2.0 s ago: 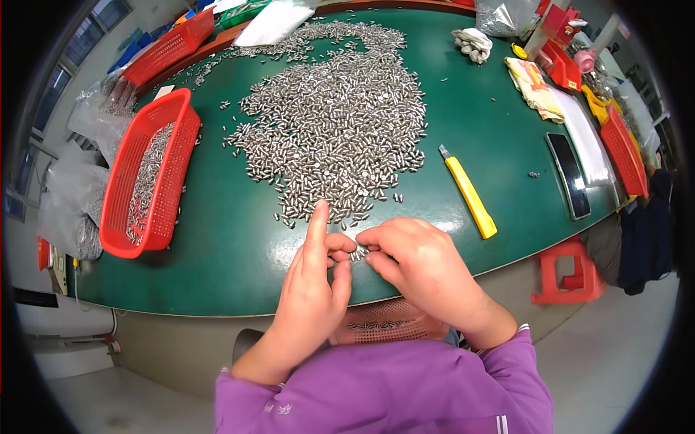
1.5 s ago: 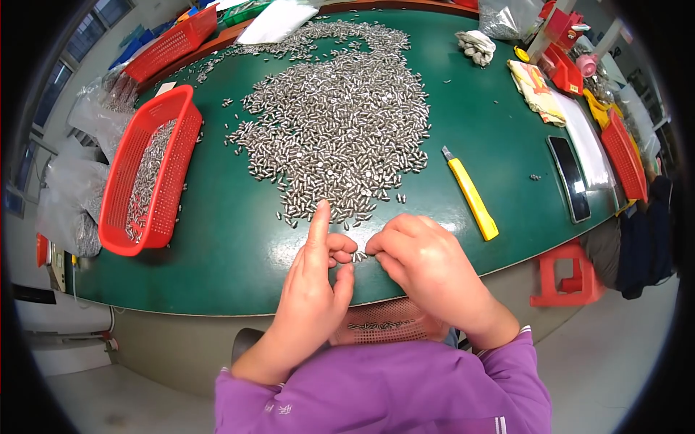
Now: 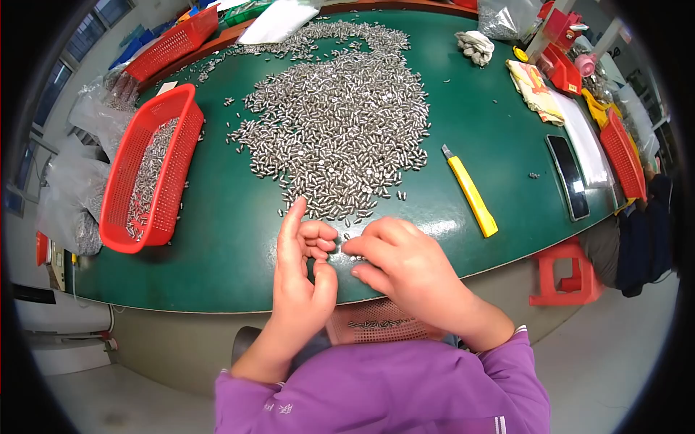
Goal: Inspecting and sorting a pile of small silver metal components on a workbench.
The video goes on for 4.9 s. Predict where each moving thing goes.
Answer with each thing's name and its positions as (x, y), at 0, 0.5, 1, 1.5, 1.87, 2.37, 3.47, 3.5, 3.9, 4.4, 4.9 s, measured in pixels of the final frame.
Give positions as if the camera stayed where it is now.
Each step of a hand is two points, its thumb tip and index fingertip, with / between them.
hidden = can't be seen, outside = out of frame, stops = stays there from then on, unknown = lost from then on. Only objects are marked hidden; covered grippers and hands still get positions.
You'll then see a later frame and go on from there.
left hand: (319, 262)/(303, 196) (343, 248)/(329, 188) (351, 260)/(348, 204) (349, 255)/(348, 205) (349, 256)/(352, 209) (348, 255)/(343, 203) (344, 266)/(342, 206) (344, 267)/(342, 206) (337, 264)/(332, 200) (332, 258)/(320, 199) (340, 264)/(332, 207)
right hand: (363, 268)/(358, 247) (383, 261)/(377, 243) (379, 254)/(373, 239) (376, 246)/(367, 233) (386, 254)/(381, 244) (378, 257)/(375, 246) (375, 254)/(375, 243) (374, 254)/(374, 242) (369, 264)/(366, 249) stops

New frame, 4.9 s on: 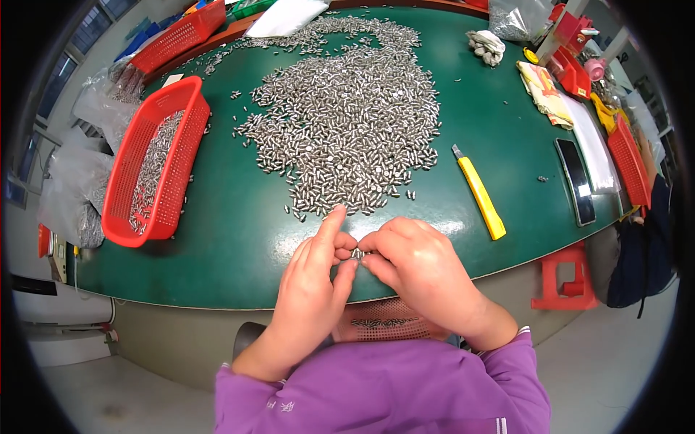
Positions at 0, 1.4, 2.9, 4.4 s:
bunch of small silver metal pins: hidden hidden (363, 219) (372, 256)
left hand: (346, 262)/(340, 205) (348, 264)/(347, 208) (355, 234)/(352, 185) (360, 262)/(374, 223)
right hand: (372, 262)/(369, 247) (370, 264)/(375, 253) (375, 233)/(368, 205) (387, 260)/(393, 254)

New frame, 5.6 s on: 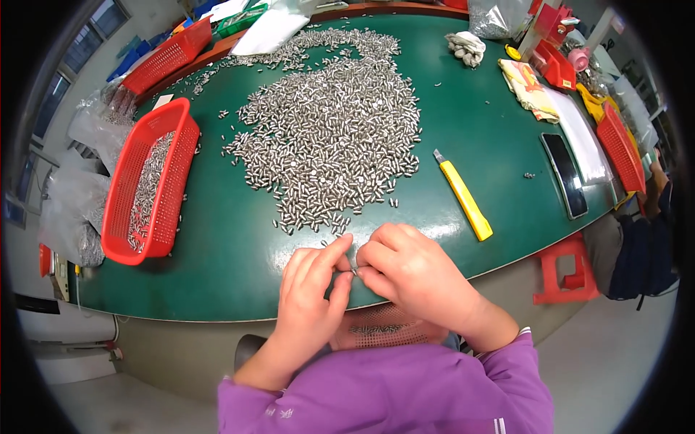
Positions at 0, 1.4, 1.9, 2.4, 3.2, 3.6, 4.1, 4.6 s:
left hand: (342, 275)/(350, 236) (338, 276)/(344, 224) (343, 280)/(349, 233) (341, 279)/(349, 224) (341, 276)/(351, 221) (343, 279)/(353, 223) (350, 281)/(353, 227) (350, 285)/(350, 231)

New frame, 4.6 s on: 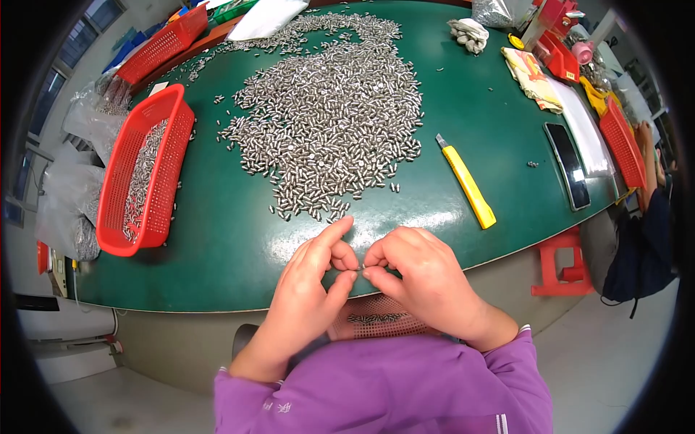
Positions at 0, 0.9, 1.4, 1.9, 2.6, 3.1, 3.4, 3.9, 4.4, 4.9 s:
left hand: (350, 273)/(350, 217) (348, 275)/(357, 228) (355, 268)/(366, 226) (351, 278)/(363, 229) (350, 274)/(356, 232) (343, 272)/(353, 237) (346, 278)/(349, 229) (345, 274)/(345, 227) (344, 271)/(341, 227) (344, 272)/(347, 230)
right hand: (373, 269)/(377, 262) (372, 273)/(370, 263) (374, 270)/(373, 259) (378, 272)/(377, 264) (378, 278)/(379, 270) (378, 277)/(373, 264) (375, 277)/(372, 268) (376, 279)/(374, 270) (375, 281)/(373, 272) (382, 296)/(380, 285)

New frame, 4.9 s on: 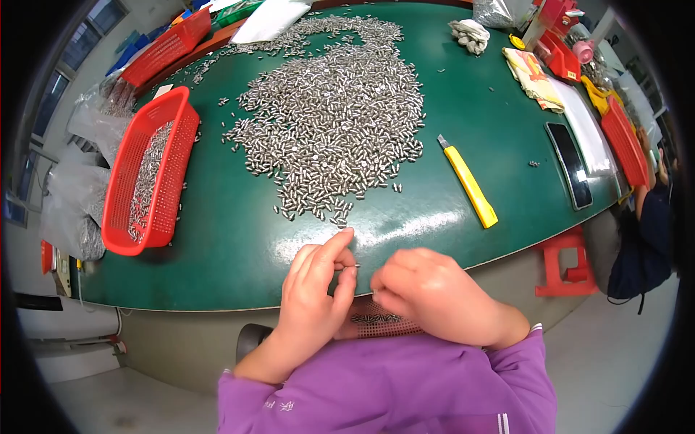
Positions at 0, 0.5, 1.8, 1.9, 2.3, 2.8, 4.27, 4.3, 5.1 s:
bunch of small silver metal pins: hidden (347, 246) (351, 252) stops
left hand: (348, 272)/(350, 230) (346, 261)/(323, 206) (334, 259)/(327, 201) (336, 259)/(335, 205) (337, 258)/(346, 213) (339, 260)/(337, 210) stops
right hand: (385, 295)/(383, 284) (366, 247)/(353, 233) (371, 259)/(363, 246) (369, 260)/(363, 249) (366, 261)/(367, 254) (365, 263)/(363, 250) (367, 267)/(364, 255) (366, 267)/(363, 255) (366, 267)/(370, 257)

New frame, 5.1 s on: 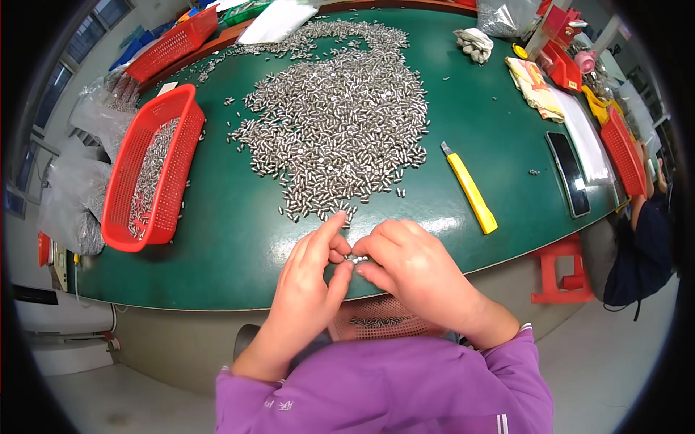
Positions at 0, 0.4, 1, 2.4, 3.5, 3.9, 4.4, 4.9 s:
bunch of small silver metal pins: hidden hidden (360, 243) (356, 258) (358, 265) (353, 266) (351, 275) (352, 275)
left hand: (342, 266)/(344, 213) (342, 259)/(350, 223) (348, 252)/(350, 203) (343, 268)/(347, 215) (347, 279)/(351, 224) (343, 276)/(349, 227) (345, 280)/(349, 233) (341, 285)/(347, 230)
right hand: (367, 270)/(372, 260) (372, 286)/(370, 272) (370, 252)/(363, 231) (375, 271)/(372, 261) (373, 272)/(377, 263) (366, 269)/(371, 261) (368, 278)/(371, 271) (374, 274)/(372, 268)

